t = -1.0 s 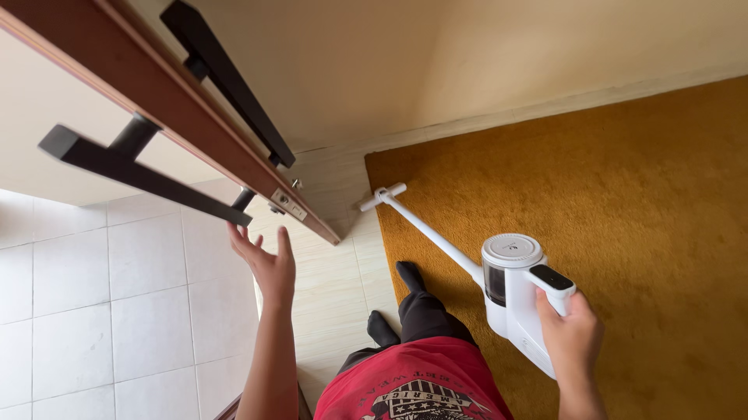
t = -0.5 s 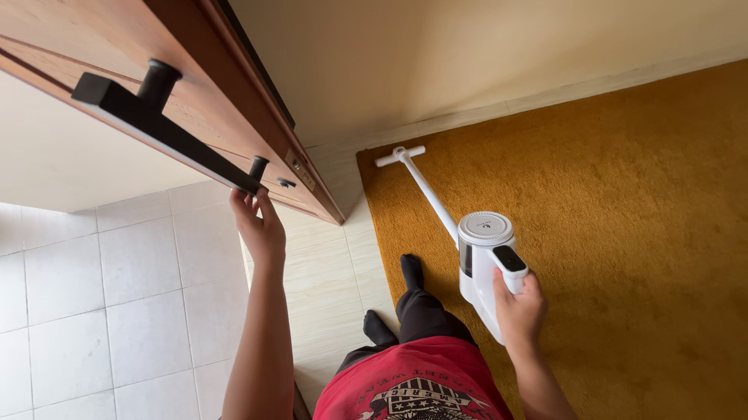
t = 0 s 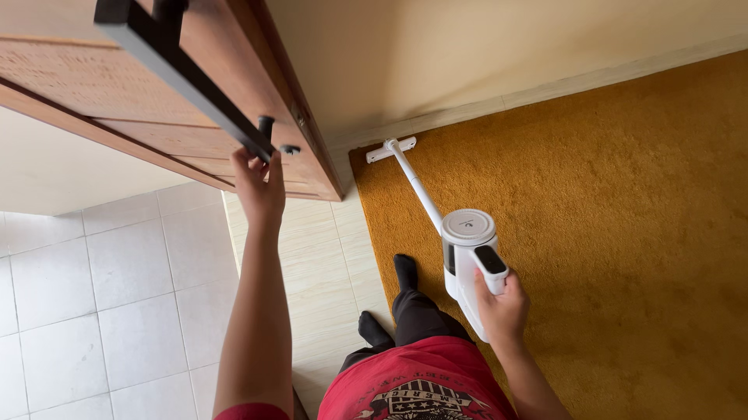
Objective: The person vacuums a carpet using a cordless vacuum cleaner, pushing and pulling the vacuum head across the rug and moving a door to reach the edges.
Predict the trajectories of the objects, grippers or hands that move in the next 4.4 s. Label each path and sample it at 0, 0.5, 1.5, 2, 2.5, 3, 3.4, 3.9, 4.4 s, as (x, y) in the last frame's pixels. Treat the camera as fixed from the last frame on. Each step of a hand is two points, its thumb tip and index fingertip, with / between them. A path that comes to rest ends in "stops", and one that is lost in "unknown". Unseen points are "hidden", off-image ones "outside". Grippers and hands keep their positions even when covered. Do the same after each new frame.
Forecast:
white cordless stick vacuum: (460, 249) (450, 220) (446, 267) (429, 269) (415, 255) (357, 274) (278, 290) (182, 304) (95, 324)
brown wooden door with black bar handles: (193, 99) (205, 90) (217, 87) (236, 90) stops
left hand: (277, 153)/(257, 150) (290, 105)/(270, 105) (321, 111)/(292, 74) (357, 220)/(351, 206) (350, 324)/(344, 322) (363, 344)/(359, 341) (325, 350)/(323, 347) (243, 385)/(245, 379) (196, 339)/(207, 332)
right hand: (476, 274)/(486, 271) (466, 247)/(474, 244) (472, 315)/(475, 297) (464, 315)/(454, 290) (458, 281)/(445, 265) (404, 287)/(398, 276) (320, 298)/(321, 287) (214, 310)/(221, 298) (112, 306)/(105, 293)

